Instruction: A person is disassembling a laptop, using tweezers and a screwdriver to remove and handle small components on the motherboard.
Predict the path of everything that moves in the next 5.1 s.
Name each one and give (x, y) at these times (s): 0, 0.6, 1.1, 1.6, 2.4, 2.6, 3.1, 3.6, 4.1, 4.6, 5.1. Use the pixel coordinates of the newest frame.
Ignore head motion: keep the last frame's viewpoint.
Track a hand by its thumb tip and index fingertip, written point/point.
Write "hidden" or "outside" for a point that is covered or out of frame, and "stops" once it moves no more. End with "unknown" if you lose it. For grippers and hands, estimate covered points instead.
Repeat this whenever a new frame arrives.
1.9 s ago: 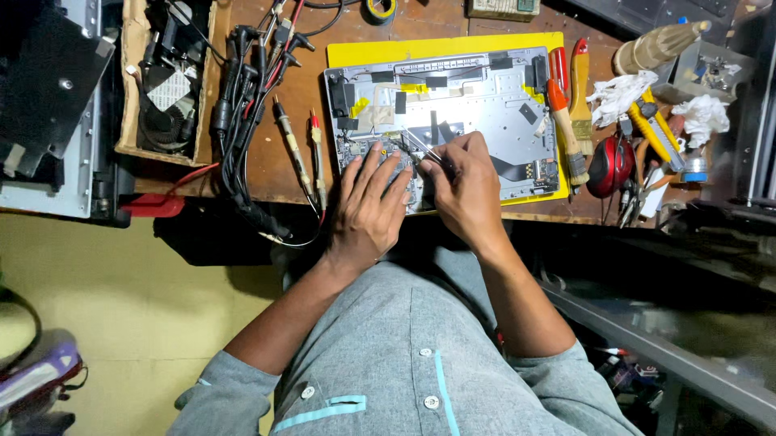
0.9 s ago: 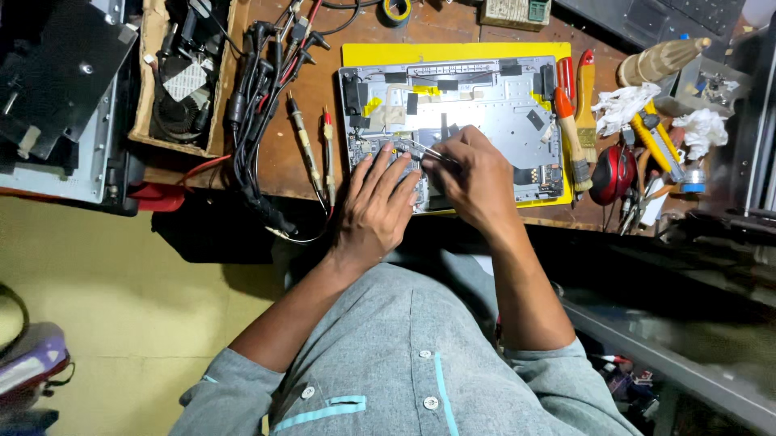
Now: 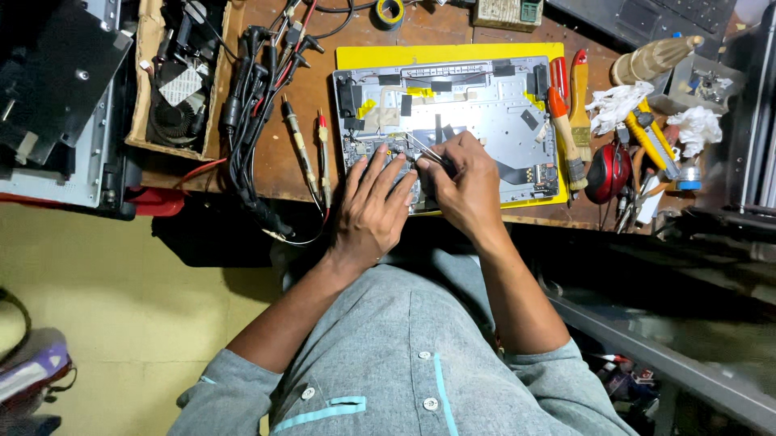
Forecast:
metal tweezers: (430, 153) (428, 152) (493, 132) (440, 204) (458, 208) (537, 184) (500, 163) (513, 130) stops
small brush with orange-tipped handle: (566, 138) (566, 138) (566, 138) (566, 138) (566, 138) (566, 138) (566, 138) (566, 138) (569, 140) (590, 134) (614, 128)
small beige tape piece: hidden hidden hidden hidden hidden (528, 171) (487, 143) stops
left hand: (410, 192)/(415, 172) (412, 195)/(418, 173) (406, 204)/(411, 176) (419, 195)/(425, 166) (417, 190)/(421, 155) (397, 190)/(360, 140) (395, 187)/(367, 145) (429, 193)/(428, 185) (474, 219)/(465, 219) (574, 202)/(580, 198) (558, 164)/(558, 157)
right hand: (425, 159)/(425, 160) (422, 159)/(423, 163) (485, 146)/(478, 148) (439, 200)/(436, 191) (449, 201)/(450, 183) (528, 172)/(530, 164) (510, 172)/(506, 157) (522, 153)/(524, 134) (569, 170)/(596, 162) (566, 165)/(577, 162) (605, 162)/(602, 157)

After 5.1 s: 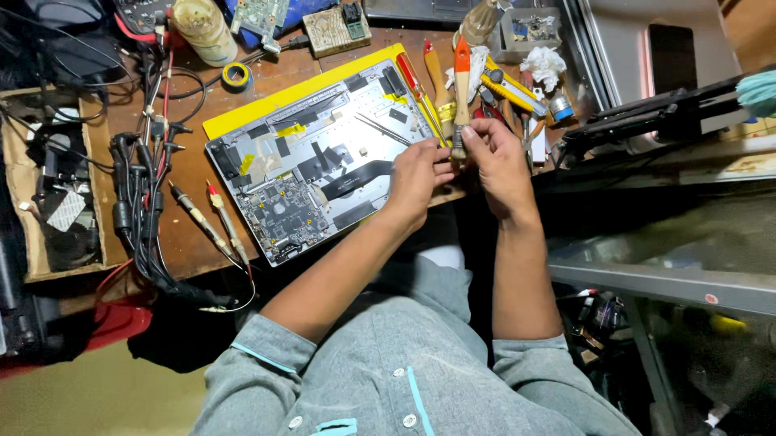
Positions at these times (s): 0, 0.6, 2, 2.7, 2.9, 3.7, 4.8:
red-handled screwdriver: (420, 97) (420, 97) (435, 85) (416, 141) (432, 145) (351, 115) (352, 137)
cluster of small screws: hidden (446, 160) hidden (389, 196) (349, 206) (279, 205) (259, 196)
left hand: (433, 147)/(437, 141) (434, 159)/(440, 148) (451, 175)/(451, 160) (393, 198)/(395, 196) (360, 208)/(350, 192) (261, 221)/(262, 211) (226, 211)/(233, 209)
right hand: (466, 130)/(464, 127) (452, 153)/(461, 149) (468, 126)/(462, 139) (387, 189)/(382, 182) (364, 204)/(364, 190) (291, 185)/(293, 173) (288, 174)/(292, 171)

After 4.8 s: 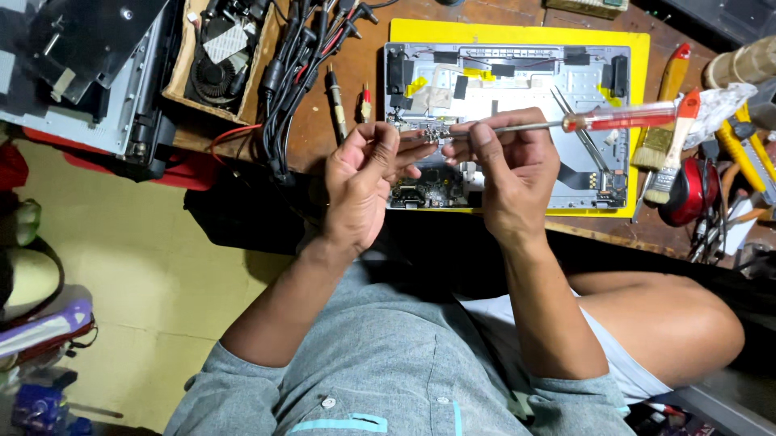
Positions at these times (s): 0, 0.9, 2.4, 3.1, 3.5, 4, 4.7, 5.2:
red-handled screwdriver: (575, 122) (570, 158) (434, 165) (417, 175) (421, 177) (418, 187) (426, 169) (593, 70)
flat metal shield plate: (99, 29) (99, 29) (99, 29) (99, 29) (99, 29) (99, 29) (99, 29) outside
cluster of small screws: (434, 134) (418, 157) hidden hidden hidden hidden hidden hidden
left hand: (393, 132)/(394, 134) (389, 157)/(398, 150) (403, 184)/(405, 184) (410, 181)/(407, 180) (397, 183)/(421, 186) (406, 187)/(414, 175) (408, 174)/(409, 193) (150, 62)/(84, 11)
right hand: (482, 127)/(485, 126) (459, 154)/(469, 149) (402, 196)/(414, 184) (379, 172)/(439, 163) (402, 186)/(407, 144) (386, 199)/(403, 164) (390, 167)/(401, 154) (548, 104)/(504, 94)

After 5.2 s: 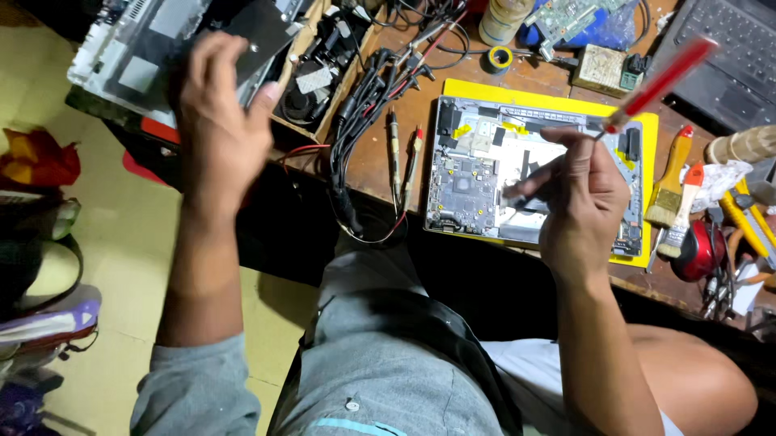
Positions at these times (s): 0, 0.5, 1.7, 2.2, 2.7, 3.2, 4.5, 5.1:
red-handled screwdriver: (616, 122) (425, 100) (557, 147) (583, 152) (601, 180) (583, 190) (571, 193) (628, 202)
flat metal shield plate: (255, 39) (231, 49) (490, 156) (499, 148) (512, 178) (497, 184) (499, 175) (535, 194)
left hand: (271, 85)/(241, 44) (255, 81)/(186, 24) (476, 199)/(464, 131) (452, 151)/(448, 115) (434, 142)/(451, 126) (434, 141)/(453, 133) (471, 192)/(463, 135) (446, 165)/(457, 137)
right hand: (581, 144)/(544, 136) (411, 132)/(379, 133) (531, 178)/(535, 168) (551, 182)/(552, 175) (567, 207)/(568, 201) (552, 217)/(553, 210) (543, 216)/(550, 206) (589, 226)/(589, 223)

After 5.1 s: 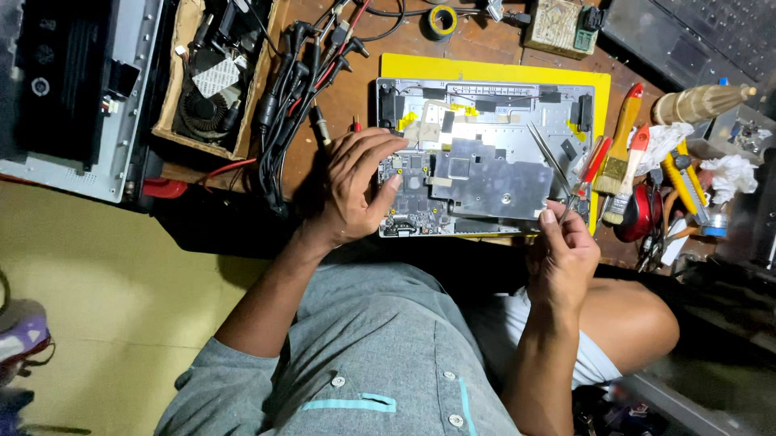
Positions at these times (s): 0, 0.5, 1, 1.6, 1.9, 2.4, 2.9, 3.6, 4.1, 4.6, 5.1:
red-handled screwdriver: (584, 185) (587, 186) (571, 186) (600, 187) (600, 187) (588, 188) (582, 190) (556, 186) (537, 187) (524, 186) (517, 188)
flat metal shield plate: (493, 183) (494, 183) (481, 186) (507, 183) (506, 183) (498, 185) (490, 184) (465, 190) (454, 189) (452, 194) (449, 195)
left hand: (397, 176)/(406, 144) (389, 173)/(406, 147) (387, 172)/(406, 149) (386, 170)/(406, 148) (385, 169)/(406, 148) (385, 168)/(407, 146) (385, 168)/(406, 148) (390, 171)/(409, 147) (400, 176)/(413, 151) stops
right hand: (547, 212)/(547, 206) (549, 215)/(548, 208) (536, 215)/(535, 207) (562, 213)/(562, 208) (560, 213)/(560, 207) (556, 215)/(555, 209) (547, 215)/(547, 208) (522, 219)/(522, 211) (506, 216)/(508, 208) (487, 219)/(506, 205) (480, 221)/(504, 208)

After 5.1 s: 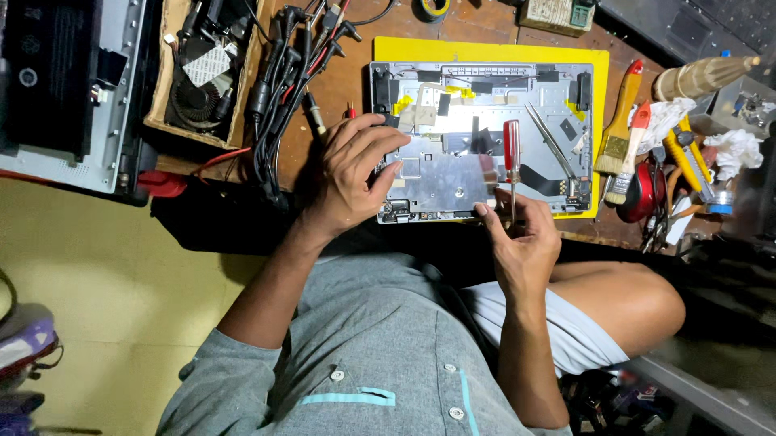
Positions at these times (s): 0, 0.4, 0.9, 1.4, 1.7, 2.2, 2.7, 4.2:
red-handled screwdriver: (513, 171) (512, 171) (609, 170) (649, 153) (642, 150) (633, 154) (631, 173) (528, 187)
flat metal shield plate: (444, 180) (444, 180) (492, 188) stops
cluster of small screws: hidden hidden hidden (495, 150) (510, 144) (509, 143) (501, 153) hidden
left hand: (398, 160)/(409, 140) (398, 162)/(409, 141) (386, 147)/(404, 129) (514, 173)/(520, 134) (516, 156)/(518, 127) (510, 156)/(501, 146) (486, 146)/(488, 148) (421, 183)/(424, 142)
right hand: (476, 206)/(500, 192) (478, 205)/(501, 189) (581, 202)/(570, 193) (590, 154)/(592, 141) (581, 146)/(581, 140) (574, 149)/(576, 143) (561, 159)/(563, 159) (481, 192)/(478, 188)

